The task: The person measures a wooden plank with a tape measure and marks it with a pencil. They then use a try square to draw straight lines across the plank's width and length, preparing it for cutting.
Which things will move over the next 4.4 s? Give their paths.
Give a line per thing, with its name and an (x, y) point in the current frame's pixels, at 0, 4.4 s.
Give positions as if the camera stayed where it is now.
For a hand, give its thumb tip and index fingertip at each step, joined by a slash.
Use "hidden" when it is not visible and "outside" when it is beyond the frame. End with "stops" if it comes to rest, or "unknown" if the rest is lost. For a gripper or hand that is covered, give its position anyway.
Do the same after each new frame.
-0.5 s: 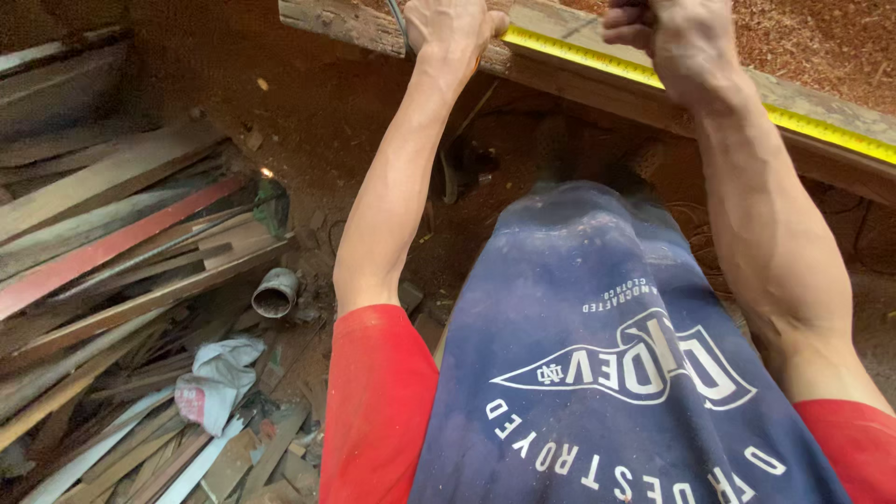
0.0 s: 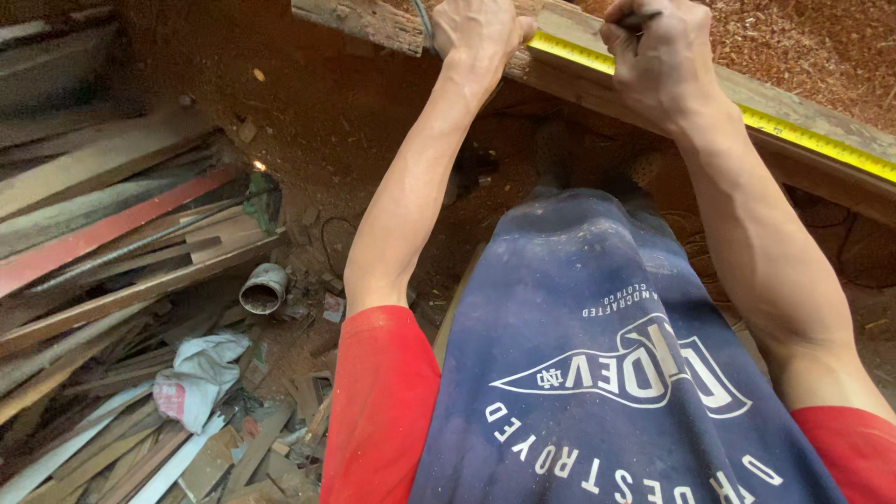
dark marking pencil: (638, 20) (619, 19)
right hand: (619, 28)/(612, 30) (584, 28)/(574, 27)

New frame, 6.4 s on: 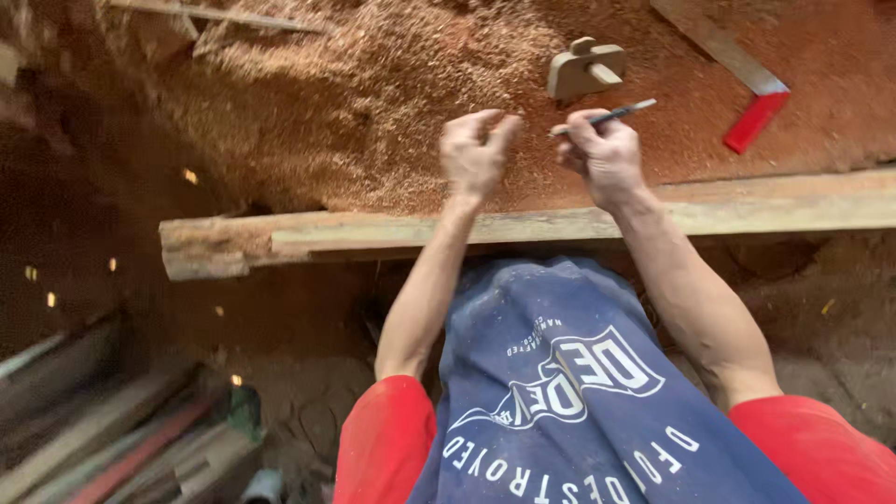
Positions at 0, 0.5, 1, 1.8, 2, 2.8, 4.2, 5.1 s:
orange and black tape measure: (420, 226) (521, 163) stops
dark marking pencil: (605, 118) (586, 139) (544, 154) (762, 64) (801, 78) (403, 275) (282, 208) (259, 260)
red-handled try square: (756, 84) (756, 84) (756, 84) (756, 84) (779, 63) (271, 296) (249, 280) (278, 278)
left hand: (519, 129)/(497, 124) (537, 178)/(531, 171) (496, 195)/(485, 189) (498, 208)/(463, 182) (501, 223)/(481, 208) (385, 257)/(391, 245) (322, 249)/(338, 250) (330, 249)/(344, 252)
right hand: (574, 116)/(571, 121) (559, 154)/(550, 155) (523, 171)/(522, 167) (733, 84)/(717, 98) (757, 97)/(766, 100) (405, 278)/(407, 270) (277, 218)/(285, 216) (263, 262)/(262, 262)

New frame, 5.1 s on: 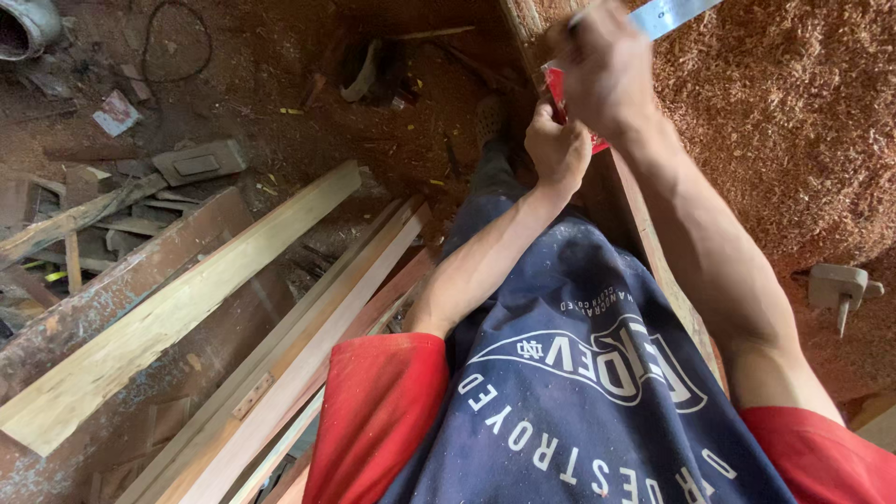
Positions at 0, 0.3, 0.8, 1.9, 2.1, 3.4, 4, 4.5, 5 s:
orange and black tape measure: (739, 265) (739, 265) (739, 265) (739, 265) (739, 265) (744, 264) (764, 319) (712, 346) (686, 383)
dark marking pencil: (575, 20) (683, 13) (713, 42) hidden hidden hidden (819, 320) (728, 385) outside
red-handled try square: (559, 81) (578, 62) (577, 56) (576, 56) (555, 70) (795, 113) stops
left hand: (585, 95)/(574, 103) (586, 82)/(576, 90) (583, 81)/(572, 93) (585, 80)/(573, 91) (582, 82)/(570, 93) (758, 251)/(746, 230) (809, 325)/(793, 306) (716, 375)/(714, 345) (707, 391)/(701, 375)
right hand: (573, 30)/(573, 29) outside (702, 27)/(692, 40) unknown

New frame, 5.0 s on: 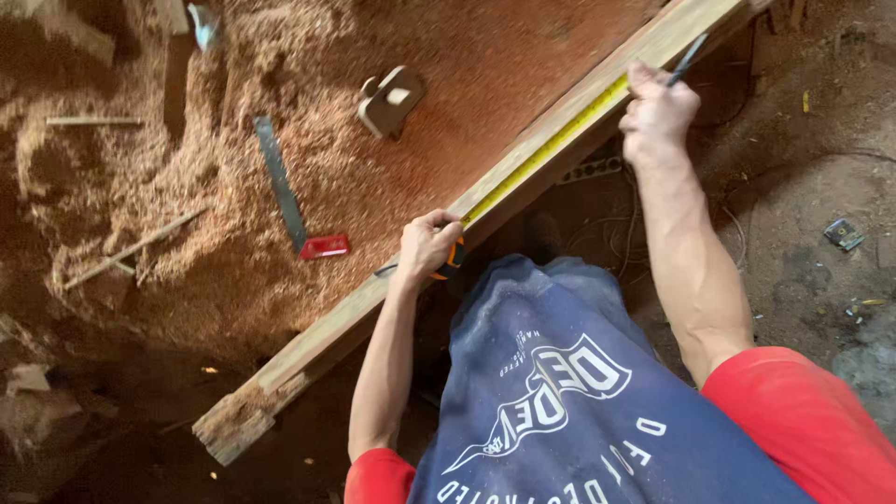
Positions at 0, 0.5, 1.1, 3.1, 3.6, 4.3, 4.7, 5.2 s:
orange and black tape measure: (449, 253) (488, 224) (487, 228) (281, 366) (279, 373) (280, 423) (309, 395) (361, 268)
dark marking pencil: (685, 62) (656, 77) (657, 61) hidden hidden hidden hidden (364, 277)
left hand: (459, 224)/(458, 222) (492, 181)/(477, 193) (480, 185)/(464, 200) (268, 366)/(260, 379) (262, 374)/(248, 393) (264, 399)/(250, 400) (305, 372)/(297, 364) (324, 290)/(328, 290)
right hand: (620, 74)/(622, 82) (627, 79)/(619, 94) (632, 68)/(628, 87) (381, 241)/(381, 238) (361, 259)/(359, 258) (361, 197)/(365, 202) (484, 89)/(485, 103) (354, 278)/(362, 274)

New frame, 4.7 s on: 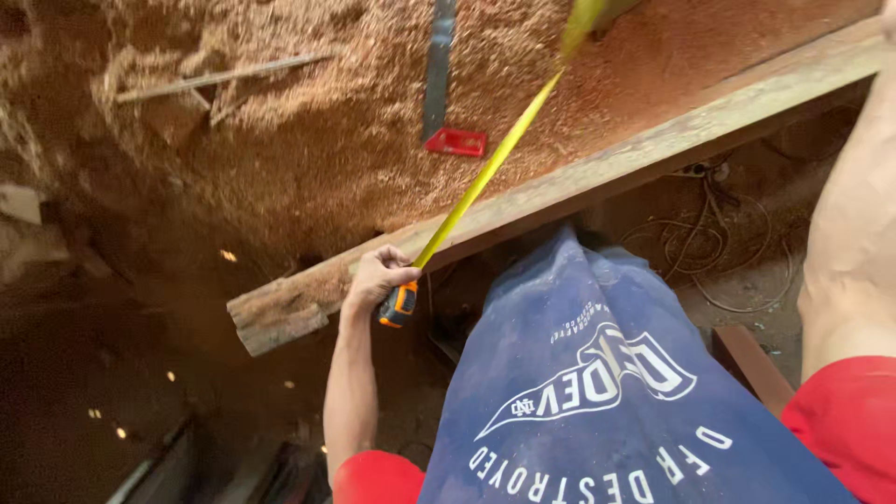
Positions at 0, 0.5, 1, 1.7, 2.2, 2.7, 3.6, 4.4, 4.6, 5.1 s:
orange and black tape measure: (398, 302) (497, 180) (460, 181) stops
dark marking pencil: hidden (535, 183) hidden hidden hidden hidden hidden outside outside outside
red-handled try square: (437, 112) (437, 112) (431, 132) (449, 105) outside outside outside outside stops
long pale wooden plank: (658, 143) (658, 143) (658, 143) (658, 143) (696, 123) (670, 147) (732, 116) (812, 76) stops
left hand: (419, 273)/(408, 263) (460, 191)/(459, 194) (465, 197)/(460, 194) (503, 195)/(488, 193) (650, 156)/(654, 127) (676, 187)/(670, 141) (651, 156)/(678, 109) outside outside outside
right hand: outside/(783, 15) (523, 181)/(530, 180) (473, 159)/(483, 140) (482, 144)/(492, 120) outside outside outside outside outside outside

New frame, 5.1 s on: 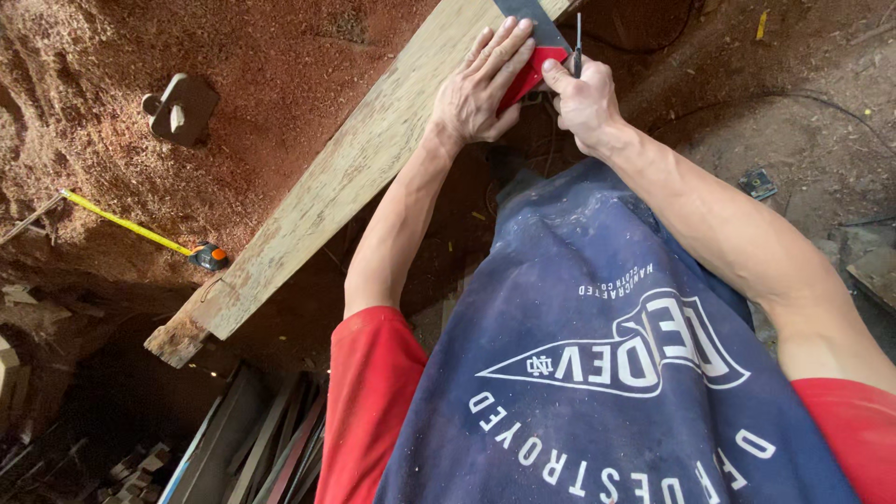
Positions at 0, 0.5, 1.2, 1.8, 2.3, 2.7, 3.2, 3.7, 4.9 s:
dark marking pencil: (577, 53) (619, 20) outside outside outside outside (597, 42) (605, 37) hidden
right hand: (549, 58)/(545, 70) outside/(614, 8) outside outside outside outside (558, 46)/(579, 51) (556, 47)/(576, 49) outside

